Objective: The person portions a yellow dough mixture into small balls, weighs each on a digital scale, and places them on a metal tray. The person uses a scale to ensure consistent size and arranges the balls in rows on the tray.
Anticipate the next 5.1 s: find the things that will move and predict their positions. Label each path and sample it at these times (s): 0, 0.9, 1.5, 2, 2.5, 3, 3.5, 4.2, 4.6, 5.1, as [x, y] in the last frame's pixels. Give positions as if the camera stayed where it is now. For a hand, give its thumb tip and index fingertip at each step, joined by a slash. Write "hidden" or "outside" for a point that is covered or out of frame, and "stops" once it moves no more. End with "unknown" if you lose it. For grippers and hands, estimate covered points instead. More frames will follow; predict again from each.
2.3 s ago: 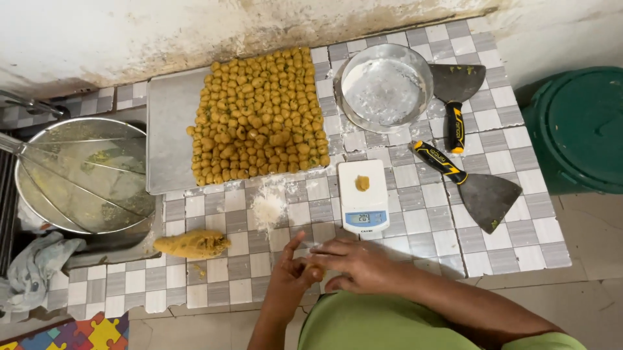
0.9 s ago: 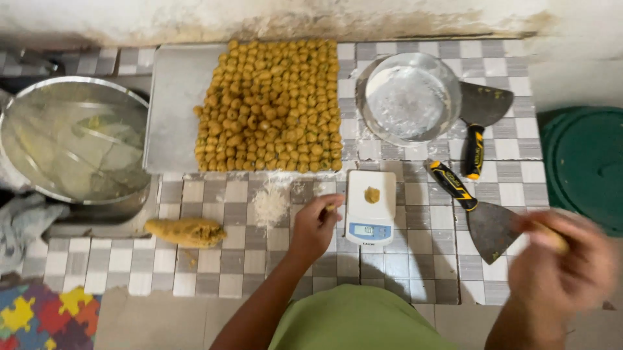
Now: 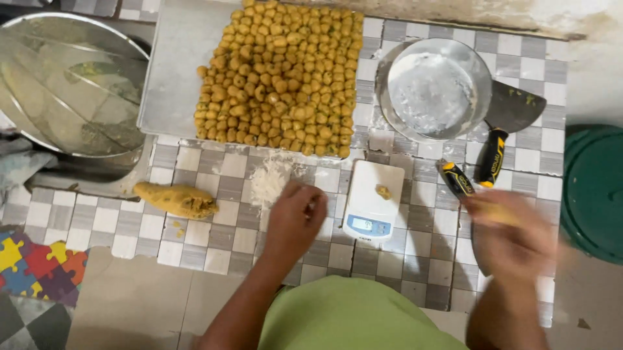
small yellow dough piece: [383, 192] [383, 192] [383, 192] [358, 191] [333, 239] [403, 243] [448, 185] stops
small yellow dough ball: [498, 215] [396, 220] hidden hidden hidden hidden hidden hidden hidden hidden
small yellow dough piece: hidden hidden hidden [304, 234] [307, 241] [311, 247] [314, 254] [345, 236] [365, 223] [375, 206]
left hand: [326, 201]/[327, 199] [326, 240]/[327, 203] [254, 255]/[276, 243] [84, 191]/[113, 130] [317, 228]/[315, 226] [299, 245]/[306, 227] [306, 260]/[302, 249] [322, 247]/[320, 241] [325, 235]/[328, 236] [307, 229]/[310, 231]
right hand: [481, 216]/[477, 218] [398, 232]/[394, 221] [262, 328]/[251, 273] [360, 174]/[378, 146] [326, 237]/[335, 222] [388, 234]/[405, 223] [303, 262]/[295, 247] [380, 189]/[385, 171] [373, 225]/[368, 231] [366, 218]/[362, 208]

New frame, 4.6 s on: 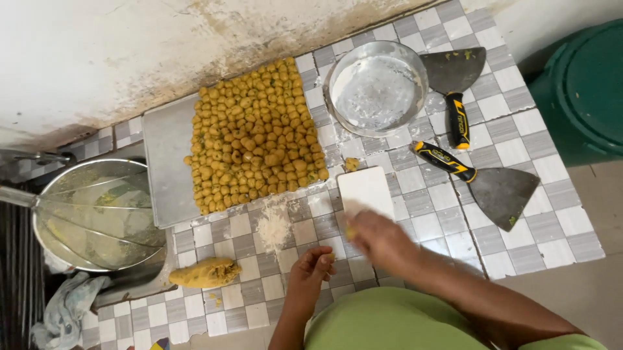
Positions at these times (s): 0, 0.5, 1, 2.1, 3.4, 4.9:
small yellow dough piece: [350, 164] [350, 164] [334, 147] [339, 168] hidden hidden
small yellow dough piece: [349, 232] [353, 214] [356, 196] [364, 209] hidden hidden
small yellow dough piece: hidden hidden hidden [315, 262] [302, 259] [334, 243]
left hand: [327, 256]/[332, 255] [310, 257]/[314, 258] [305, 254]/[310, 250] [316, 267]/[319, 257] [182, 222]/[205, 181] [334, 252]/[323, 239]
right hand: [361, 231]/[356, 238] [351, 227]/[342, 220] [351, 147]/[344, 149] [371, 216]/[365, 206] [334, 163]/[327, 149] [325, 253]/[320, 241]

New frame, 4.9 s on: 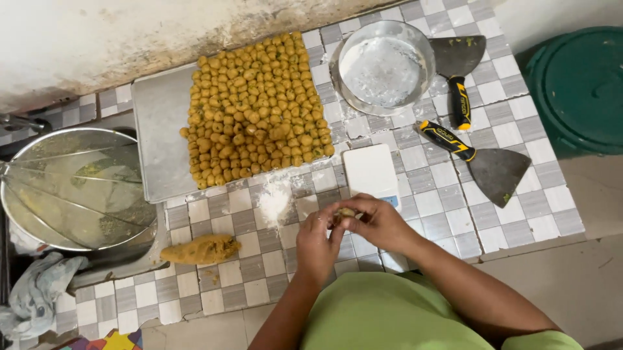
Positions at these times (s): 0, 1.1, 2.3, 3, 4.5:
small yellow dough piece: [346, 212] [368, 175] [368, 175] [309, 261] hidden
left hand: [347, 219]/[336, 207] [327, 249]/[329, 240] [329, 244]/[329, 236] [260, 237]/[289, 219] [190, 272]/[168, 262]
right hand: [340, 219]/[334, 208] [386, 168]/[383, 152] [414, 184]/[413, 171] [306, 278]/[284, 265] [176, 132]/[161, 123]

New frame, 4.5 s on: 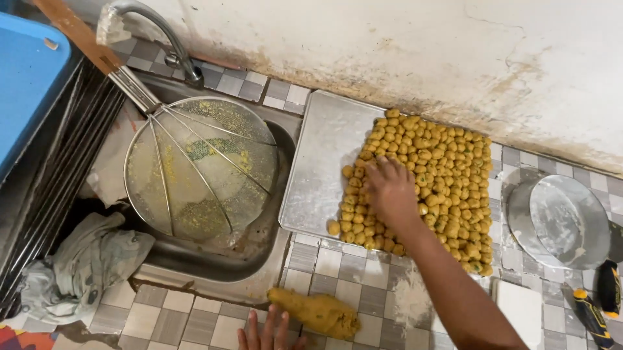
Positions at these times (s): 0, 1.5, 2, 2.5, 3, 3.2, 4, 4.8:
round yellow dough ball: hidden hidden hidden hidden hidden hidden [409, 181] [350, 160]
right hand: [371, 182]/[364, 166] [322, 195]/[322, 190] [364, 208]/[364, 204] [433, 236]/[441, 220] [454, 245]/[449, 228] [459, 240]/[454, 225] [406, 191]/[403, 172] [352, 167]/[347, 162]

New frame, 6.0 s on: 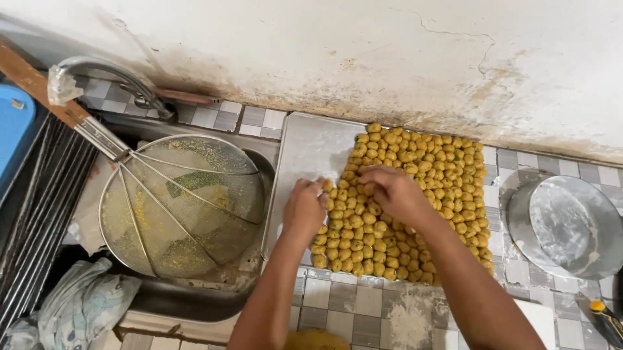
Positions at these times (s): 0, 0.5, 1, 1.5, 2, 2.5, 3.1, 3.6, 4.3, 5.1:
left hand: [326, 198]/[322, 182] [324, 204]/[317, 188] [333, 199]/[332, 189] [359, 201]/[361, 185] [356, 195]/[357, 186] [335, 177]/[339, 167] [331, 171]/[333, 163] [315, 173]/[314, 156] [356, 159]/[349, 145] [302, 225]/[282, 190]
right hand: [372, 188]/[358, 185] [375, 190]/[376, 177] [340, 174]/[338, 168] [411, 168]/[400, 150] [406, 176]/[400, 156] [382, 157]/[376, 142] [362, 157]/[361, 152] [394, 155]/[393, 148] [394, 151]/[384, 135] [389, 158]/[376, 147]

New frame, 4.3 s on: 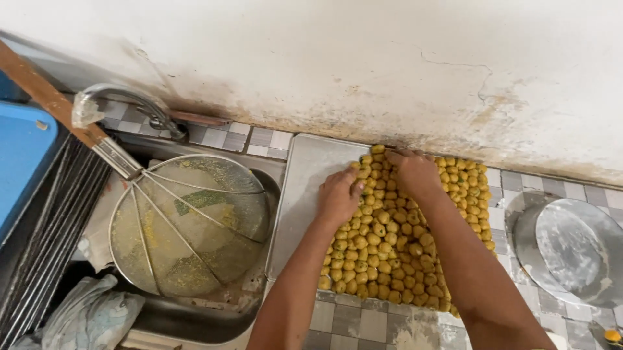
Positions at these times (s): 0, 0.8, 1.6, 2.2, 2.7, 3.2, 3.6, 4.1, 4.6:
left hand: [359, 180]/[352, 166] [306, 245]/[287, 210] outside unknown
right hand: [397, 171]/[387, 156] [392, 179]/[378, 168] [419, 228]/[415, 217] [363, 149]/[362, 146] [363, 168]/[345, 152] [418, 203]/[400, 187] [405, 225]/[399, 209] [379, 152]/[378, 155] [365, 158]/[353, 149]

